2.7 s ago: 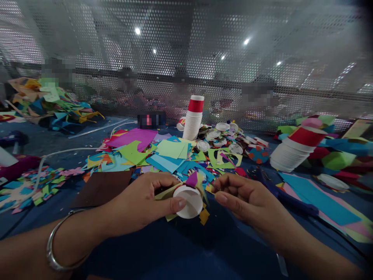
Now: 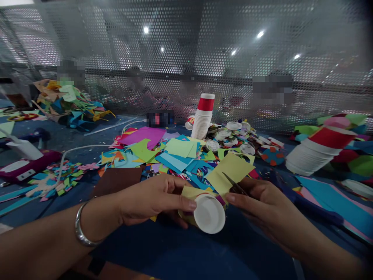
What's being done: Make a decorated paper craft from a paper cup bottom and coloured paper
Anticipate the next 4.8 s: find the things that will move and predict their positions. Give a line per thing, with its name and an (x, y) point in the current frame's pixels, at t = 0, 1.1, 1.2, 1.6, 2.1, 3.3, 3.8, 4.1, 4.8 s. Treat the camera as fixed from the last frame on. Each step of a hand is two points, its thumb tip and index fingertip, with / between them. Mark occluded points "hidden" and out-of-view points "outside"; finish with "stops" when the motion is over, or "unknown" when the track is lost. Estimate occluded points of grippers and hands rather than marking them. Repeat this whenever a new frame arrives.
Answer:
white paper cup bottom with purple decorations: (209, 213) (204, 195) (206, 201) (207, 194) (200, 175) (191, 169) (192, 169) (199, 179) (206, 199)
small dark thread snips: (238, 187) (242, 176) (241, 176) (238, 177) (230, 180) hidden hidden hidden (240, 184)
pale green rectangular paper piece: (231, 172) (239, 161) (237, 162) (230, 162) (228, 164) (218, 174) hidden hidden hidden
pale green backing paper with round cutout: (190, 194) (189, 180) (191, 185) (190, 179) (183, 170) (175, 170) (176, 170) (181, 174) (185, 190)
left hand: (203, 208)/(210, 205) (200, 200)/(201, 187) (199, 210)/(199, 193) (203, 202)/(202, 185) (198, 184)/(192, 172) (193, 177)/(186, 162) (196, 179)/(189, 164) (200, 179)/(192, 175) (201, 203)/(204, 183)
right hand: (223, 193)/(224, 198) (227, 178)/(233, 188) (225, 180)/(233, 189) (225, 177)/(231, 191) (228, 175)/(225, 193) unknown

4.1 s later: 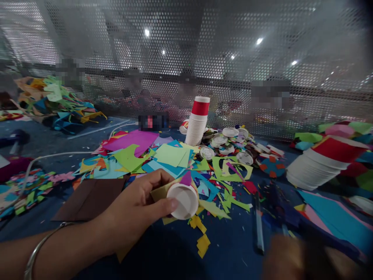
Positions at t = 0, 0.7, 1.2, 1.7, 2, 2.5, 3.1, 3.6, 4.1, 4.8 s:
white paper cup bottom with purple decorations: (182, 201) (188, 229) (188, 229) (188, 228) (182, 216) (181, 213) (182, 217) (187, 229) (186, 234) (187, 246)
small dark thread snips: hidden (231, 213) (228, 211) (228, 222) (223, 220) (212, 218) (208, 216) (208, 222) (206, 227) hidden
pale green backing paper with round cutout: (161, 193) (164, 216) (163, 217) (165, 213) (159, 207) (158, 204) (159, 206) (163, 213) (195, 213) (193, 218)
left hand: (183, 202)/(176, 194) (182, 235)/(189, 207) (177, 232)/(191, 206) (175, 228)/(191, 211) (174, 215)/(187, 203) (178, 212)/(183, 198) (182, 218)/(184, 201) (179, 226)/(189, 213) (176, 228)/(191, 223) (174, 232)/(198, 240)

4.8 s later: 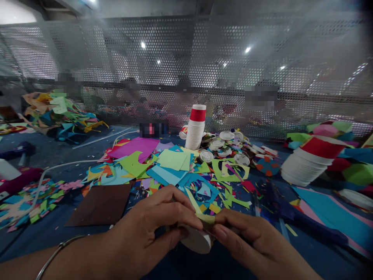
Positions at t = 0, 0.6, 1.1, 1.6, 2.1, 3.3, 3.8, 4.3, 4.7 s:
white paper cup bottom with purple decorations: (196, 238) (196, 240) (197, 238) (197, 232) (192, 230) (190, 211) (198, 224) (199, 229) (199, 228)
pale green backing paper with round cutout: (199, 213) (199, 214) (191, 201) (187, 206) (181, 204) (184, 188) (194, 194) (196, 198) (198, 197)
left hand: (183, 228)/(205, 231) (183, 231)/(208, 235) (188, 235)/(205, 215) (198, 230)/(193, 219) (195, 220)/(190, 192) (188, 222)/(188, 202) (196, 236)/(197, 212) (195, 244)/(197, 219) (194, 239)/(197, 218)
right hand: (210, 225)/(211, 245) (211, 229)/(211, 248) (211, 227)/(216, 250) (211, 219)/(216, 244) (211, 211)/(214, 227) (216, 208)/(220, 229) (213, 211)/(220, 234) (213, 212)/(224, 239) (214, 213)/(225, 240)

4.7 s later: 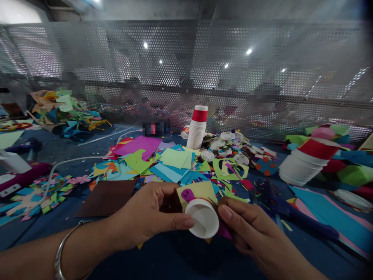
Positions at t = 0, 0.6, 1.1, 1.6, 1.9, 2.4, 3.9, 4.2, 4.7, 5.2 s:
white paper cup bottom with purple decorations: (202, 218) (201, 218) (194, 217) (196, 221) (197, 216) (197, 210) (196, 214) (196, 218) stops
small dark thread snips: (217, 206) (216, 208) (215, 208) (215, 208) (215, 208) (215, 206) (238, 195) (239, 198) (239, 204) (235, 211)
pale green backing paper with round cutout: (200, 191) (203, 193) (206, 195) (209, 200) (211, 196) (212, 195) (216, 204) (217, 212) (216, 217) (215, 225)
left hand: (198, 226)/(200, 209) (197, 227)/(199, 217) (193, 209)/(192, 212) (197, 214)/(194, 222) (195, 221)/(194, 205) (192, 211)/(192, 200) (193, 211)/(192, 201) (191, 214)/(194, 205) (192, 213)/(195, 203) (194, 217)/(195, 206)
right hand: (215, 206)/(225, 231) (213, 206)/(225, 231) (213, 209)/(225, 234) (211, 209)/(218, 233) (214, 206)/(224, 232) (215, 205)/(223, 229) (221, 197)/(221, 204) (224, 197)/(222, 205) (218, 203)/(216, 204) (213, 206)/(213, 210)

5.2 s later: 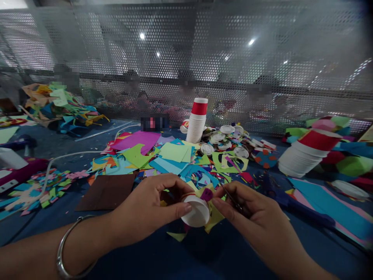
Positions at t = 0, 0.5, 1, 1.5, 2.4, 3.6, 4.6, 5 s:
white paper cup bottom with purple decorations: (195, 211) (195, 211) (198, 215) (194, 210) (190, 202) (196, 215) stops
small dark thread snips: (235, 202) (235, 199) (233, 202) (229, 197) (215, 203) (213, 204) (211, 209) hidden
pale green backing paper with round cutout: (215, 215) (215, 214) (218, 220) (214, 210) (203, 213) (210, 198) (211, 200) (212, 197)
left hand: (194, 208)/(195, 198) (194, 208)/(194, 199) (197, 212)/(200, 197) (190, 202)/(199, 184) (184, 196)/(191, 182) (180, 207)/(206, 211) (179, 207)/(210, 218) (178, 207)/(205, 212)
right hand: (213, 198)/(212, 202) (216, 195)/(213, 197) (213, 198)/(210, 206) (218, 197)/(212, 206) (214, 196)/(218, 225) (211, 206)/(218, 233) (211, 210)/(220, 236) (212, 208)/(216, 233)

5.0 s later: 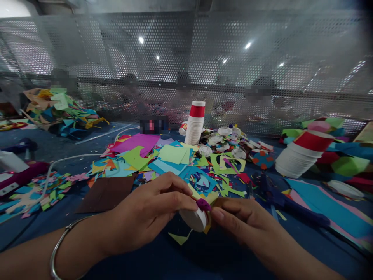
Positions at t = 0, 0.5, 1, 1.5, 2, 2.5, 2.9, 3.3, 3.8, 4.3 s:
white paper cup bottom with purple decorations: (195, 217) (195, 217) (195, 217) (193, 216) (190, 214) (189, 218) (187, 215) (188, 212) (189, 197) (189, 185)
small dark thread snips: hidden hidden hidden hidden (225, 201) (225, 202) (223, 208) (221, 208) (226, 194) (220, 196)
pale green backing paper with round cutout: (209, 198) (197, 197) (205, 196) (213, 196) hidden hidden hidden hidden (193, 222) (193, 221)
left hand: (176, 207)/(202, 212) (178, 207)/(199, 211) (181, 206)/(200, 209) (181, 206)/(200, 205) (188, 207)/(192, 186) (192, 207)/(189, 181) (190, 201)/(186, 177) (193, 203)/(187, 177) (187, 200)/(185, 179) (188, 188)/(182, 179)
right hand: (209, 208)/(213, 233) (208, 208)/(216, 233) (209, 207)/(214, 232) (210, 201)/(216, 228) (208, 202)/(212, 210) (206, 205)/(213, 214) (203, 208)/(214, 221) (201, 211)/(207, 220) (208, 194)/(210, 204) (205, 198)/(208, 210)

